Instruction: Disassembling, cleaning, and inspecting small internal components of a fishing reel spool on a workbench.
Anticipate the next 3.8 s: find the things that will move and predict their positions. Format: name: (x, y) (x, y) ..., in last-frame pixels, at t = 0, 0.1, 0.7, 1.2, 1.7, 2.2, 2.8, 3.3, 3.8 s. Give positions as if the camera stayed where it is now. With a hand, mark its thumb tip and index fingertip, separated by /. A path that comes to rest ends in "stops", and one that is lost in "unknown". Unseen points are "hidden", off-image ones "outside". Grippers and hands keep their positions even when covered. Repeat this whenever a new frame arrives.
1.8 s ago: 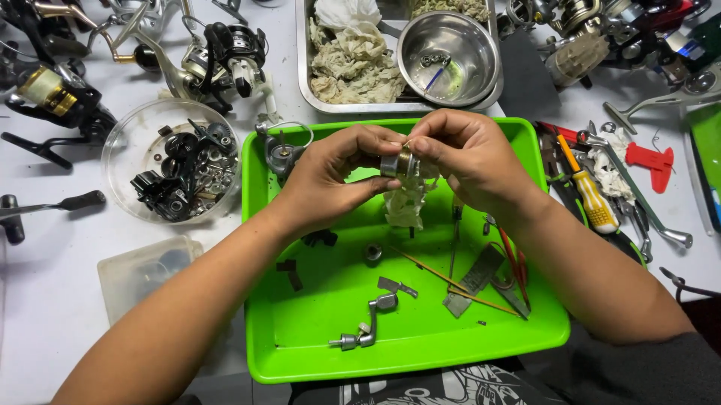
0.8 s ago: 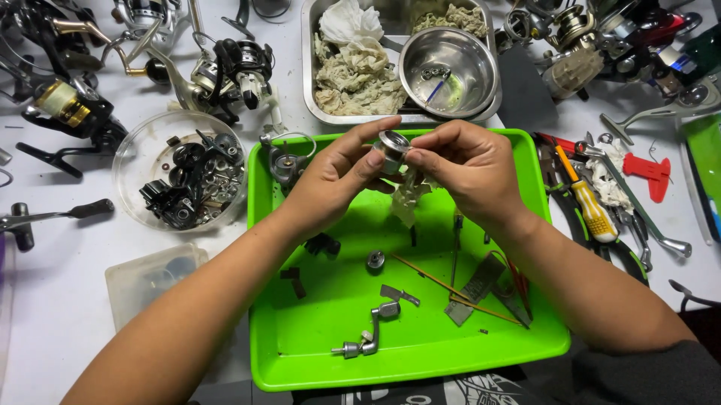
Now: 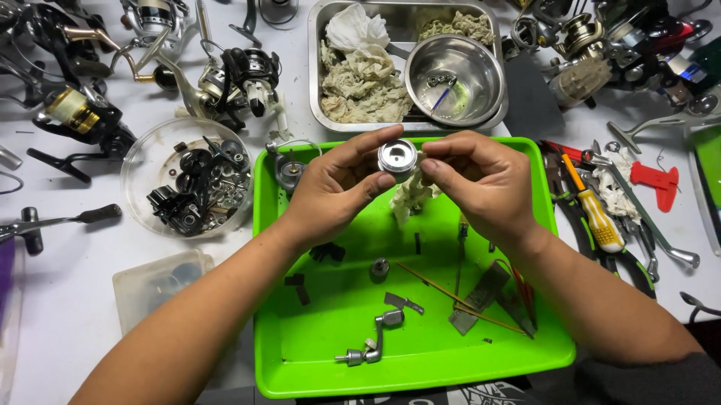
silver reel spool: (397, 158) (396, 157) (392, 164) (408, 174) (410, 180) (406, 184) (406, 183) (407, 183) (410, 188)
crumpled stained tissue: (412, 196) (411, 195) (410, 208) (421, 205) (420, 207) (411, 209) (405, 211) stops
left hand: (394, 179)/(396, 127) (391, 176)/(395, 126) (385, 168)/(393, 137) (408, 191)/(411, 148) (403, 196)/(400, 161) (400, 189)/(403, 173) (401, 182)/(409, 165) (399, 186)/(409, 166) (405, 185)/(399, 200)
right hand: (426, 166)/(428, 147) (430, 164)/(433, 145) (409, 182)/(411, 159) (421, 161)/(413, 154) (419, 166)/(409, 159) (418, 165)/(405, 171) (421, 165)/(410, 170) (421, 166)/(412, 168) (420, 176)/(411, 170)

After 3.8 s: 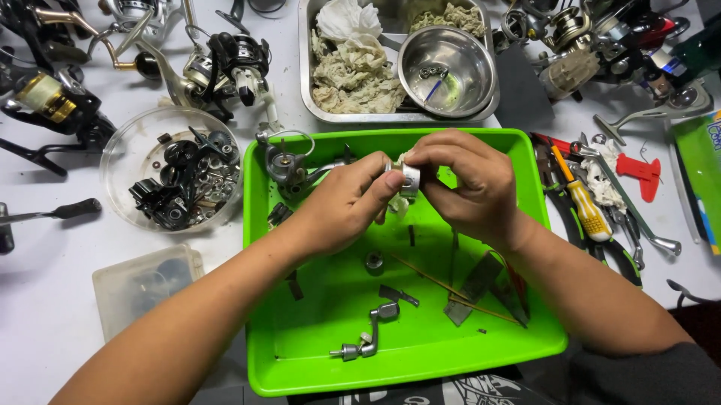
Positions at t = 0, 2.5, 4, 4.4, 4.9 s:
silver reel spool: (404, 178) (395, 150) (370, 206) (342, 225) (342, 225)
left hand: (400, 174)/(393, 191) (391, 174)/(378, 145) (341, 115)/(335, 49) (351, 126)/(349, 72) (353, 147)/(360, 110)

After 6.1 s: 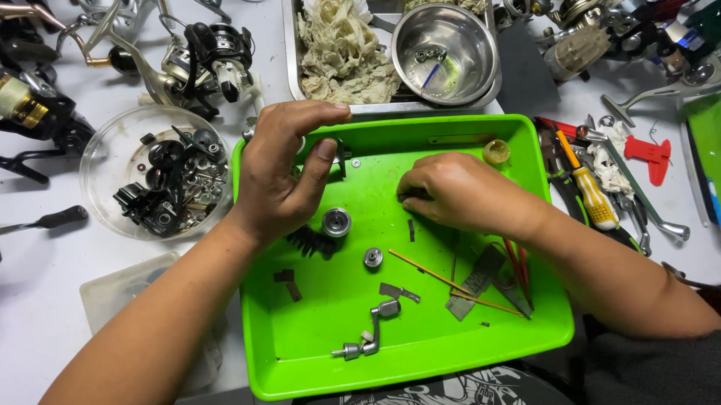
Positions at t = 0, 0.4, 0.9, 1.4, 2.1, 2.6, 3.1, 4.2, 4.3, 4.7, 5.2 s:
plastic bottle of green liquid: (703, 25) (703, 25) (703, 25) (703, 25) outside outside outside outside outside outside outside
left hand: (330, 144)/(339, 117) (332, 143)/(340, 119) (347, 149)/(360, 142) (341, 148)/(356, 133) (340, 145)/(353, 123) (349, 144)/(361, 113) (395, 122)/(412, 59) unknown
right hand: (406, 204)/(402, 196) (419, 195)/(417, 188) (455, 71)/(457, 54) outside outside outside outside outside outside outside (553, 8)/outside

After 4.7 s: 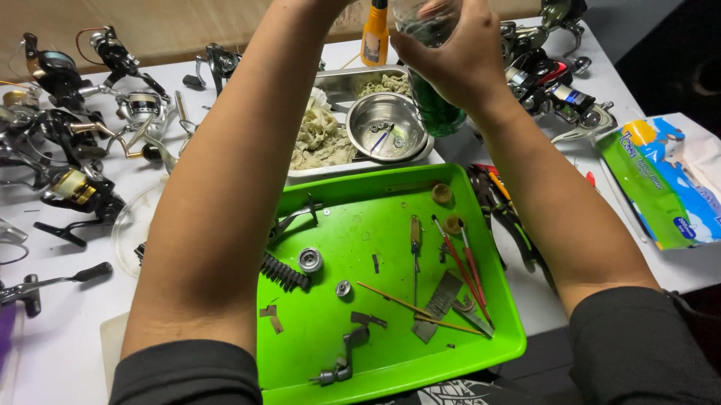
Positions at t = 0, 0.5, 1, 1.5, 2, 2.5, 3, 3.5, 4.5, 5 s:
plastic bottle of green liquid: (433, 68) (462, 89) (477, 128) (465, 128) (458, 129) (422, 121) (338, 129) (324, 144) (302, 201) (330, 112)
blue bottle cap: hidden hidden (295, 105) (301, 111) (294, 105) (295, 86) (282, 73) (294, 86) (247, 118) (327, 23)
right hand: (390, 37)/(429, 15) (427, 99)/(451, 37) (453, 151)/(458, 95) (445, 157)/(452, 106) (443, 156)/(449, 104) (408, 139)/(413, 79) (340, 152)/(345, 78) (319, 171)/(329, 103) (319, 214)/(261, 178) (350, 156)/(323, 88)

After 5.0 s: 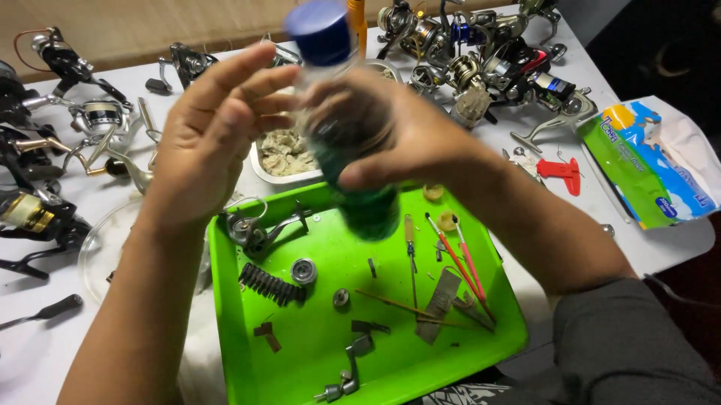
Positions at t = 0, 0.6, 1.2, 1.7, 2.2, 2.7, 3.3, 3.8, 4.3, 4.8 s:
plastic bottle of green liquid: (351, 141) (635, 19) (612, 35) (547, 51) stops
left hand: (241, 112)/(268, 52) (336, 163)/(342, 139) (330, 160)/(336, 137) (316, 150)/(323, 133) (306, 132)/(313, 118) (329, 134)/(340, 124) (332, 139)/(336, 131) (326, 135)/(326, 124) (284, 120)/(291, 115) (291, 123)/(297, 119)
right hand: (353, 172)/(316, 99) outside outside (370, 126)/(372, 129) (367, 123)/(373, 122) (339, 126)/(341, 125) (334, 137)/(337, 131) (336, 138)/(334, 132) (369, 122)/(370, 117) (362, 124)/(371, 121)

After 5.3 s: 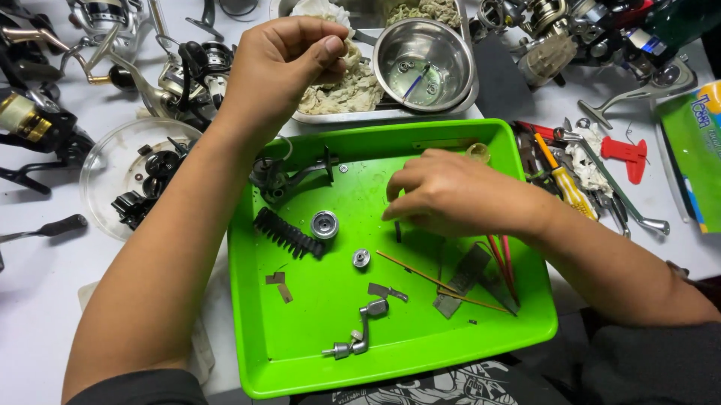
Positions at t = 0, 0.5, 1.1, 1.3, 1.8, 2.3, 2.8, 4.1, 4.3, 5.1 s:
small ball bearing: hidden hidden (393, 100) (377, 105) (381, 116) (393, 110) (388, 113) (396, 107) stops
small dark metal strip: (398, 231) (401, 213) (393, 138) (389, 103) (394, 103) (399, 103) hidden hidden hidden hidden
left hand: (342, 42)/(347, 36) (361, 68)/(370, 55) (382, 110)/(387, 90) (376, 116)/(374, 90) (380, 121)/(368, 72) (386, 119)/(372, 75) (386, 122)/(376, 85) (396, 133)/(392, 75) (392, 118)/(375, 68) (382, 118)/(379, 54)
right hand: (407, 217)/(388, 213) (410, 213)/(408, 208) (403, 94)/(410, 92) (385, 117)/(387, 114) (388, 115)/(387, 111) (401, 110)/(405, 106) (394, 115)/(391, 116) (398, 121)/(396, 122) (402, 116)/(401, 114) (403, 117)/(414, 106)

